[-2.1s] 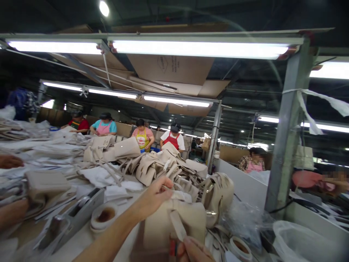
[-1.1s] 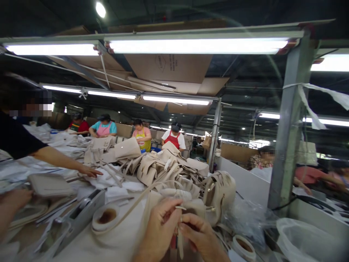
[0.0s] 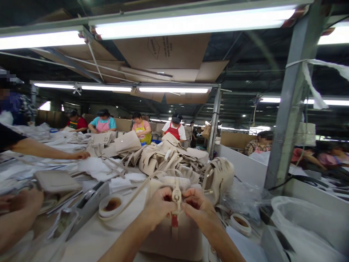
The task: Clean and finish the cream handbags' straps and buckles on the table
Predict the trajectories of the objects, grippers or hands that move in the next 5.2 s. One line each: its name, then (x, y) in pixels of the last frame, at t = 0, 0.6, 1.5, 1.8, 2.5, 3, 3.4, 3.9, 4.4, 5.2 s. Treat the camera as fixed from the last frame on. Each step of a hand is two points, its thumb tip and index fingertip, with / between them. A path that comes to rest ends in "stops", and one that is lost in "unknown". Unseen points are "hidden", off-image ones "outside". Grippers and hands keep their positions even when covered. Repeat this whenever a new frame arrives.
cream handbag with long shoulder strap: (173, 222) (173, 218) (175, 209) (177, 217) (175, 219) (176, 219) (173, 219) (175, 213) (173, 210) (173, 209)
short cream strap with gold clasp: (177, 198) (176, 201) (177, 204) (177, 212) (175, 212) (177, 211) (171, 221) (168, 220) (168, 214) (170, 214)
white tissue paper sheet: hidden hidden hidden hidden (238, 252) (238, 252) (238, 252) (238, 252) (238, 252) (225, 239)
left hand: (178, 209)/(176, 203) (181, 212)/(178, 207) (171, 210)/(175, 215) (171, 201)/(174, 209) (174, 209)/(177, 214) (173, 201)/(177, 209) (177, 196)/(174, 206) (179, 192)/(176, 196) (176, 190)/(178, 193) (177, 192)/(178, 193)
right hand: (179, 203)/(182, 199) (176, 207)/(176, 208) (174, 211)/(179, 216) unknown

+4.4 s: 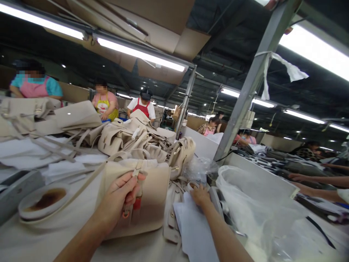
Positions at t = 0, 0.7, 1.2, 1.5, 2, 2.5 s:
short cream strap with gold clasp: (128, 204) (131, 204) (134, 204) (140, 206) (132, 208) (132, 193)
white tissue paper sheet: (194, 229) (193, 224) (191, 223) (185, 215) (158, 206) (147, 212)
left hand: (140, 175)/(143, 177) (142, 178)/(144, 177) (144, 178)/(143, 184) (147, 183)/(144, 196) (145, 189)/(145, 196) (137, 194)/(129, 208)
right hand: (192, 189)/(194, 188) (200, 234)/(194, 231) (201, 224)/(197, 221) (190, 219)/(188, 212) (172, 201)/(175, 190) (151, 206)/(147, 204)

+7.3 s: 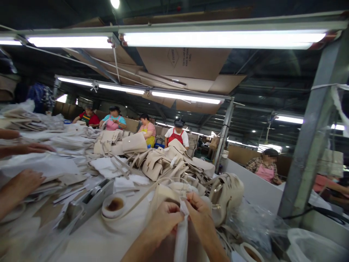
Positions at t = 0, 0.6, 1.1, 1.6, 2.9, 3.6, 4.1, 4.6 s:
cream handbag with long shoulder strap: (177, 224) (180, 218) (181, 218) (181, 220) (181, 222) (179, 228) (180, 227) (174, 228)
white tissue paper sheet: (182, 233) (186, 220) (182, 222) (182, 227) (178, 228) (179, 220) (183, 214) (180, 206)
piece of clear tape: hidden hidden hidden hidden hidden hidden outside (196, 231)
left hand: (186, 216)/(184, 219) (188, 205)/(185, 208) (185, 204)/(180, 209) (188, 205)/(183, 209) (187, 209)/(183, 203) (186, 206)/(183, 206) (186, 205)/(184, 202) (182, 205)/(185, 208)

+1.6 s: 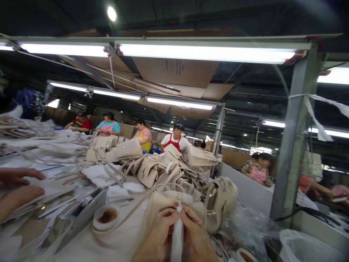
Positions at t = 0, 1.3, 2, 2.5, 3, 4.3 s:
cream handbag with long shoulder strap: (176, 227) (175, 230) (174, 235) (175, 235) (169, 236) (169, 226)
white tissue paper sheet: (177, 234) (173, 235) (174, 227) (177, 221) (175, 212) (173, 230)
piece of clear tape: hidden hidden hidden outside (191, 238) (174, 212)
left hand: (182, 211)/(178, 216) (182, 215)/(178, 209) (181, 212)/(178, 213) (181, 211)/(179, 208) (177, 212)/(180, 214) (175, 210)/(165, 218)
right hand: (179, 211)/(176, 206) (179, 203)/(173, 200) outside outside (194, 242)/(200, 260) (171, 211)/(172, 204)

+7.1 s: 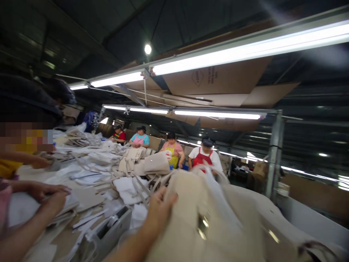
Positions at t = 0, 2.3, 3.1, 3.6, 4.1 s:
cream handbag with gold buckle: hidden (218, 244) outside outside outside
left hand: (173, 187)/(173, 189) (185, 231)/(196, 217) unknown

